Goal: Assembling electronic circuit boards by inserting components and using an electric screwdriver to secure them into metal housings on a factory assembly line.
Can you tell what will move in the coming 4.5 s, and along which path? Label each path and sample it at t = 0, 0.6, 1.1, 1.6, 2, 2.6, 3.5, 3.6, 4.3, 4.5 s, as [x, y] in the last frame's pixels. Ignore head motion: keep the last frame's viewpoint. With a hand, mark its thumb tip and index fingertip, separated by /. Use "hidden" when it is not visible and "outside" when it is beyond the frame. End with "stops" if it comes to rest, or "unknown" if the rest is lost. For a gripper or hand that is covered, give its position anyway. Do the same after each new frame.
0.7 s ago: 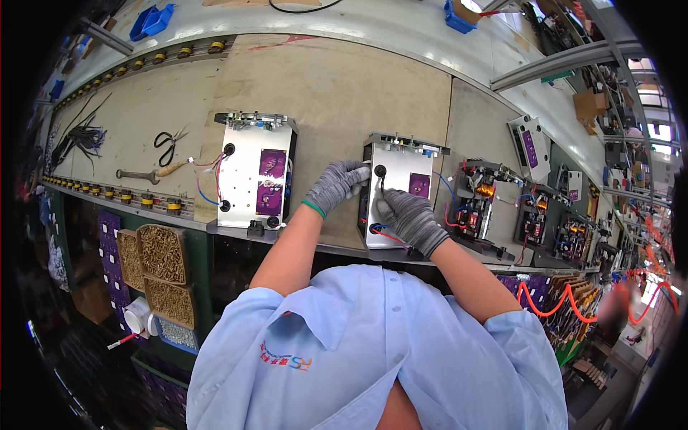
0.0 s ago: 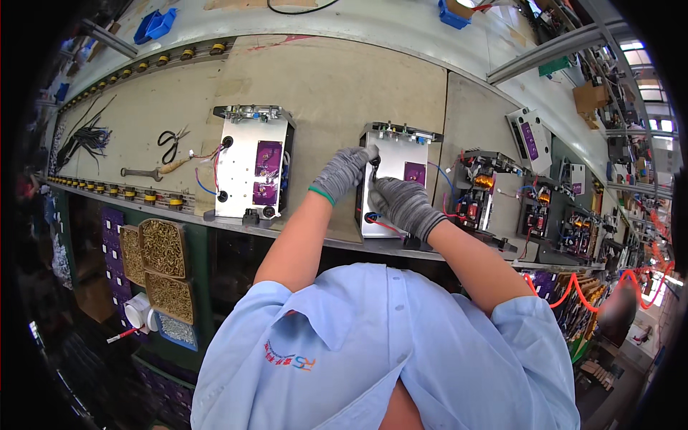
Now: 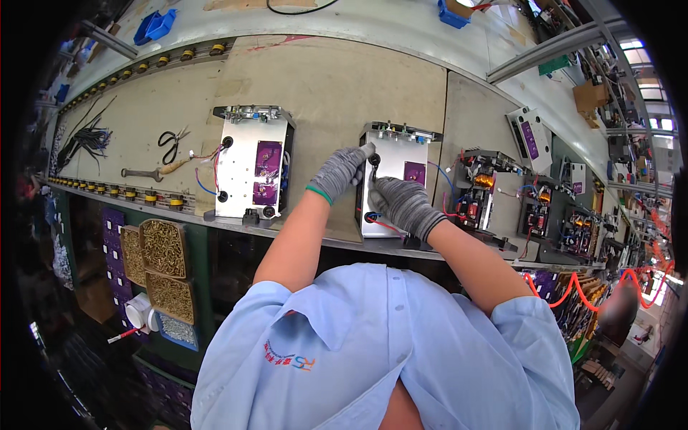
left hand: [376, 149]/[375, 162] [361, 156]/[361, 164] [376, 148]/[364, 159] [374, 144]/[372, 158] [379, 148]/[367, 157] [371, 149]/[364, 158] [372, 152]/[369, 158] [371, 153]/[369, 159] [375, 152]/[367, 161] [373, 164]/[372, 161]
right hand: [375, 196]/[381, 192] [374, 196]/[380, 192] [374, 196]/[381, 191] [374, 193]/[381, 191] [371, 192]/[379, 191] [371, 195]/[376, 190] [378, 182]/[384, 169] [376, 189]/[383, 171] [372, 163]/[387, 167] [366, 167]/[386, 170]

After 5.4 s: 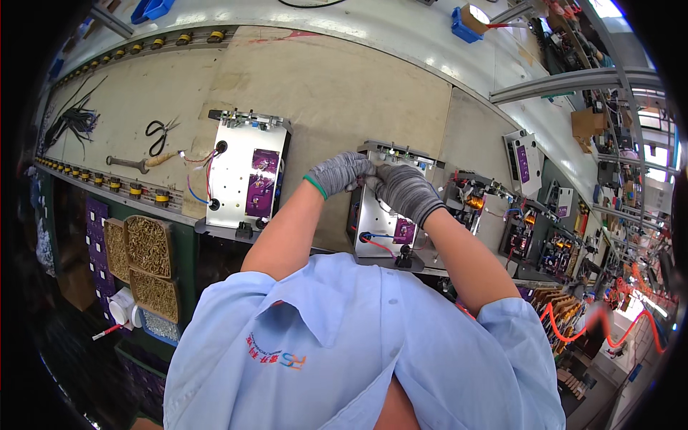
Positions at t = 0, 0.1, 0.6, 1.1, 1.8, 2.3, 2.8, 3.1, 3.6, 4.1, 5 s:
dark wire bundle with white connectors: [375, 191] [373, 192] [370, 187] [373, 189] [373, 186] [376, 187] [374, 187] [377, 188] [378, 190] [373, 175] [344, 157]
left hand: [372, 172]/[369, 179] [372, 168]/[370, 177] [373, 170]/[368, 179] [374, 168]/[364, 177] [366, 176]/[363, 171] [376, 166]/[369, 172] [374, 167]/[371, 177] [375, 168]/[370, 177] [375, 171]/[364, 169] [371, 189]/[375, 173] [336, 192]/[332, 202]
right hand: [367, 180]/[379, 178] [372, 177]/[376, 179] [372, 184]/[383, 184] [376, 175]/[377, 178] [375, 177]/[383, 175] [378, 174]/[384, 176] [374, 191]/[381, 180] [378, 187]/[393, 182] [399, 191]/[396, 202] [400, 186]/[406, 174] [413, 247]/[412, 242]

